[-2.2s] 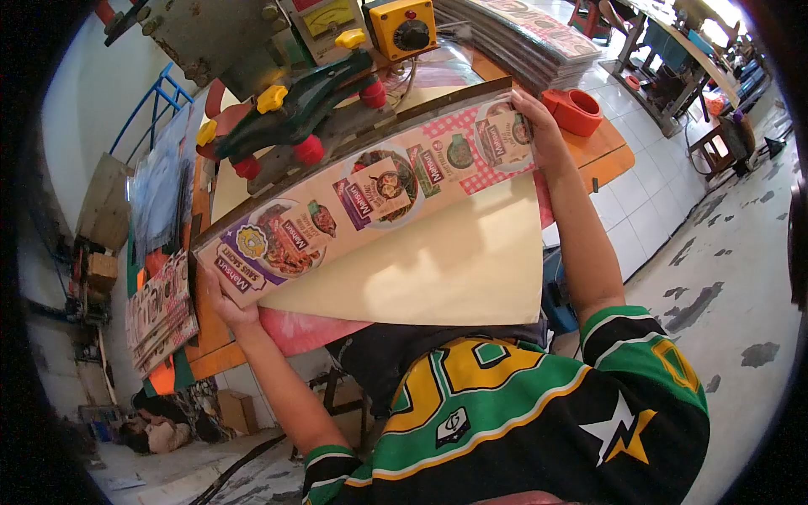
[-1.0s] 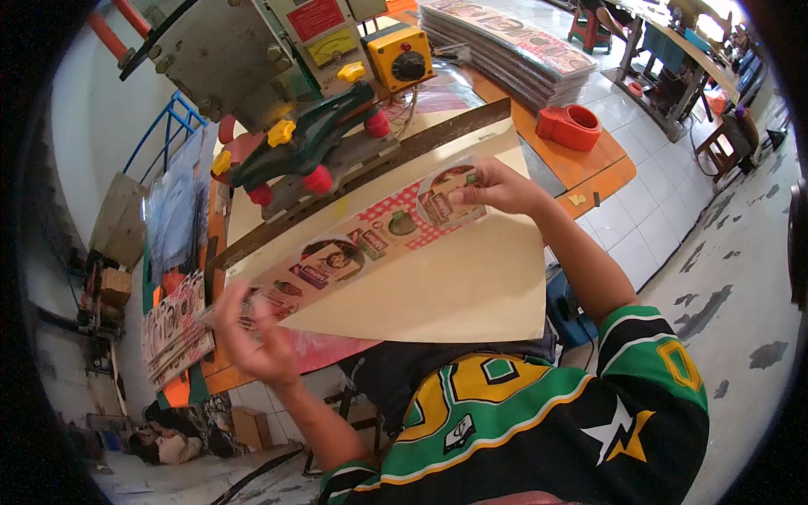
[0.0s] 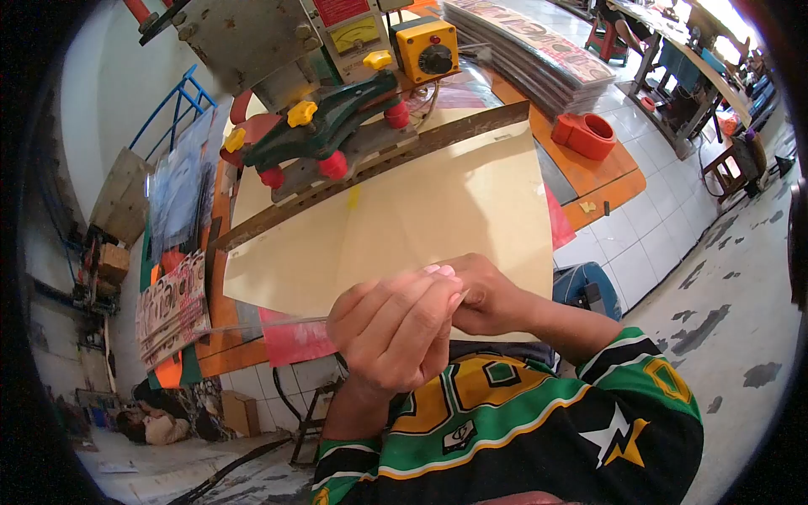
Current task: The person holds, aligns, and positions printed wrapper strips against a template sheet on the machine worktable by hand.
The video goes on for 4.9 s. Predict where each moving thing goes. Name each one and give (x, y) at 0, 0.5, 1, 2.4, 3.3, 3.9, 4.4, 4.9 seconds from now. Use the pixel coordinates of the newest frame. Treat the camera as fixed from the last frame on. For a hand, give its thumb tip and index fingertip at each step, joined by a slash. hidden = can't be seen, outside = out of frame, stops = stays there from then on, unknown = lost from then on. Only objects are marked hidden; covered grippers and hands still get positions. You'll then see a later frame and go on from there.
printed Mahsuri wrapper strip: (316, 321) (398, 325) (432, 287) (497, 207) (489, 225) (540, 203) (528, 191) (446, 229)
left hand: (449, 292)/(451, 279) (296, 350)/(311, 330) (135, 383)/(138, 386) (347, 270)/(348, 266) (242, 274)/(254, 271) (192, 352)/(202, 347) (247, 417)/(251, 420) (208, 363)/(208, 347)
right hand: (426, 319)/(412, 301) (417, 334)/(386, 318) (586, 200)/(571, 182) (646, 142)/(634, 132) (648, 145)/(634, 131) (689, 150)/(676, 135) (670, 156)/(656, 145) (613, 150)/(595, 143)

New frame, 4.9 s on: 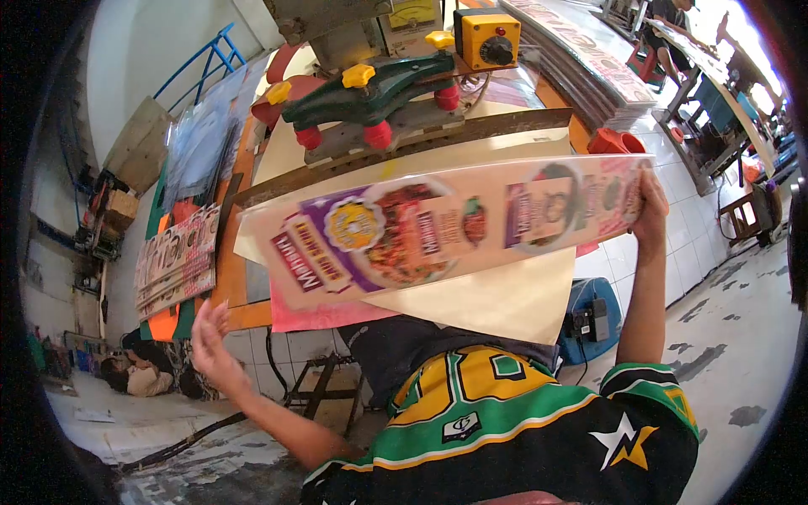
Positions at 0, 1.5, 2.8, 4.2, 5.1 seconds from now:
printed Mahsuri wrapper strip: (473, 221) (402, 213) (402, 211) (391, 220) (396, 219)
left hand: (210, 321)/(211, 304) (264, 273)/(256, 254) (265, 272)/(262, 258) (251, 269)/(265, 258) (249, 265)/(262, 260)
right hand: (647, 174)/(631, 164) (565, 172)/(553, 162) (561, 170)/(551, 167) (560, 167)/(547, 167) (559, 167)/(546, 161)

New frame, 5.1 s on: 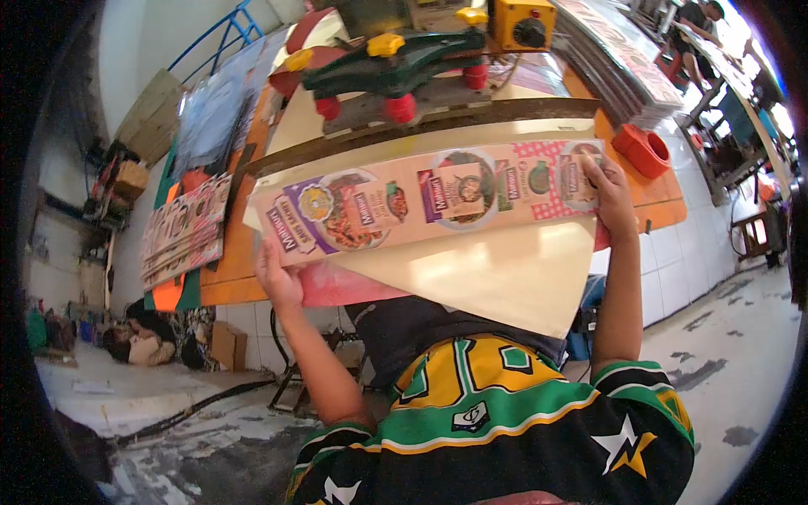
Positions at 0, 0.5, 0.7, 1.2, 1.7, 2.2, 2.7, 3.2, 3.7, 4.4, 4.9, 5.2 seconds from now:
printed Mahsuri wrapper strip: (420, 198) (421, 204) (423, 205) (422, 205) (421, 203) (418, 201) (414, 199) (419, 201) (402, 219) (364, 215) (284, 228) (204, 219)
left hand: (262, 238)/(276, 233) (248, 210)/(246, 203) (247, 175)/(239, 167) (273, 162)/(263, 151) (269, 164)/(266, 155) (267, 164)/(261, 153) (266, 208)/(275, 213) (256, 230)/(270, 229) (222, 277)/(251, 240) (248, 291)/(254, 254) (291, 267)/(276, 250) (172, 255)/(171, 247)
right hand: (588, 160)/(575, 152) (582, 160)/(572, 148) (580, 161)/(571, 148) (580, 161)/(572, 147) (580, 161)/(570, 149) (580, 159)/(570, 149) (588, 158)/(576, 145) (590, 159)/(577, 148) (583, 155)/(570, 146) (594, 156)/(581, 141) (502, 219)/(489, 197) (507, 203)/(499, 199)

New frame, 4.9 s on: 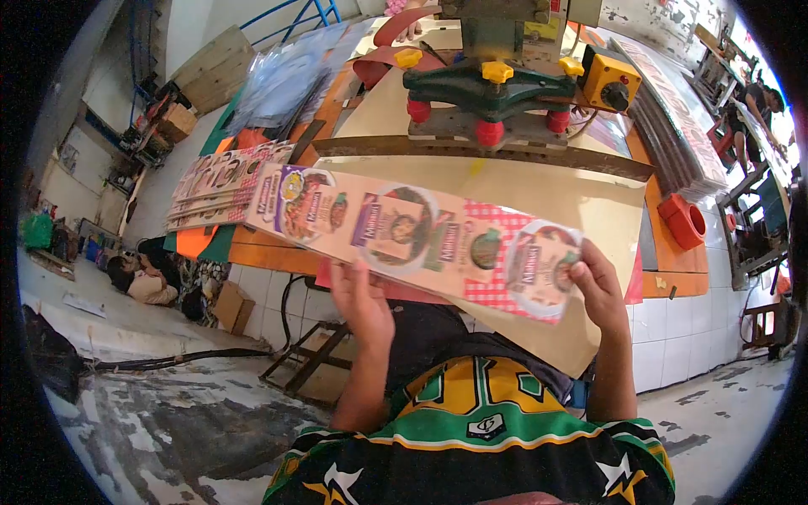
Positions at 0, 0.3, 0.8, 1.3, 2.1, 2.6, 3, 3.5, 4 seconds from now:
printed Mahsuri wrapper strip: (385, 227) (273, 187) (230, 178) (235, 177) (236, 176) (252, 176) stops
left hand: (361, 261)/(346, 239) (229, 215)/(227, 205) (251, 172)/(245, 159) (257, 176)/(249, 172) (265, 171)/(262, 164) (328, 199)/(323, 179) (372, 229)/(376, 218) stops
right hand: (571, 266)/(562, 242) (574, 250)/(567, 245) (575, 249)/(567, 248) (578, 251)/(570, 249) (668, 209)/(661, 205) (698, 177)/(710, 162) (701, 177)/(710, 167) (700, 167)/(710, 158) (706, 163)/(710, 164)

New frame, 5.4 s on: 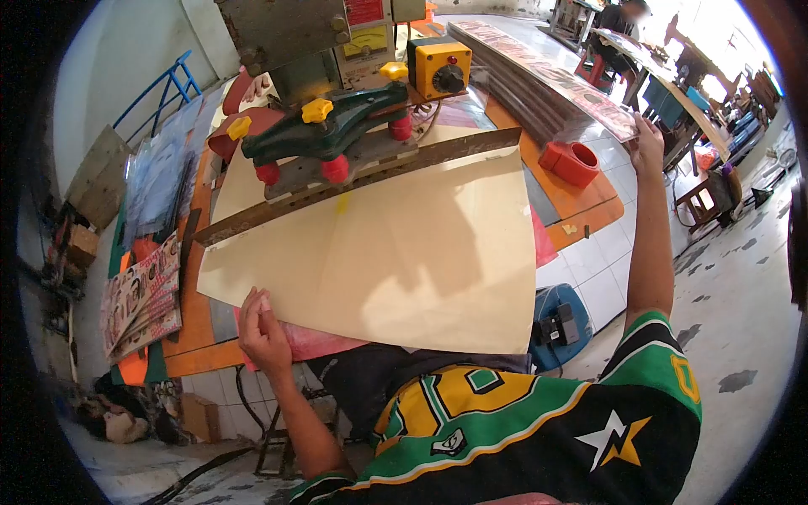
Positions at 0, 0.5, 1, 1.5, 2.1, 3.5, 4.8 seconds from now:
printed Mahsuri wrapper strip: (550, 71) (565, 77) (595, 73) (531, 130) (489, 256) (386, 251) (388, 260)
left hand: (264, 303)/(263, 294) (265, 301)/(264, 293) (263, 303)/(265, 294) (269, 322)/(257, 270) (299, 330)/(283, 283) (230, 284)/(233, 283) (227, 269)/(234, 274)
right hand: (637, 112)/(635, 112) (645, 130)/(650, 122) (702, 173)/(699, 162) (675, 177)/(670, 163) (653, 178)/(646, 165) (550, 184)/(542, 184) (522, 167)/(512, 179)

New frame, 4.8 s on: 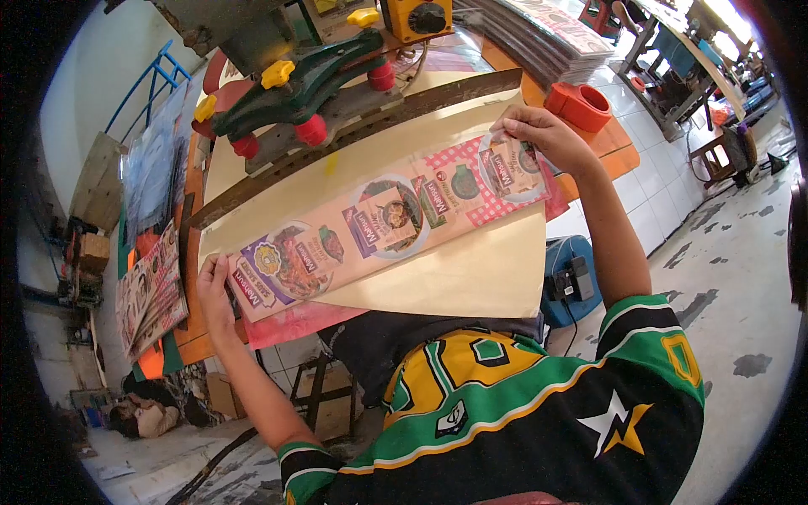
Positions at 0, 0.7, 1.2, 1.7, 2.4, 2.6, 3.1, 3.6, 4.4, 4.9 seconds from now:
left hand: (221, 255)/(229, 258) (240, 243)/(240, 253) (242, 263)/(214, 242) (247, 277)/(232, 257) (255, 277)/(254, 257) (253, 276)/(251, 259) (246, 277)/(245, 263) (247, 275)/(244, 264) stops
right hand: (506, 122)/(497, 134) (488, 134)/(495, 133) (495, 131)/(503, 123) (507, 166)/(512, 155) stops

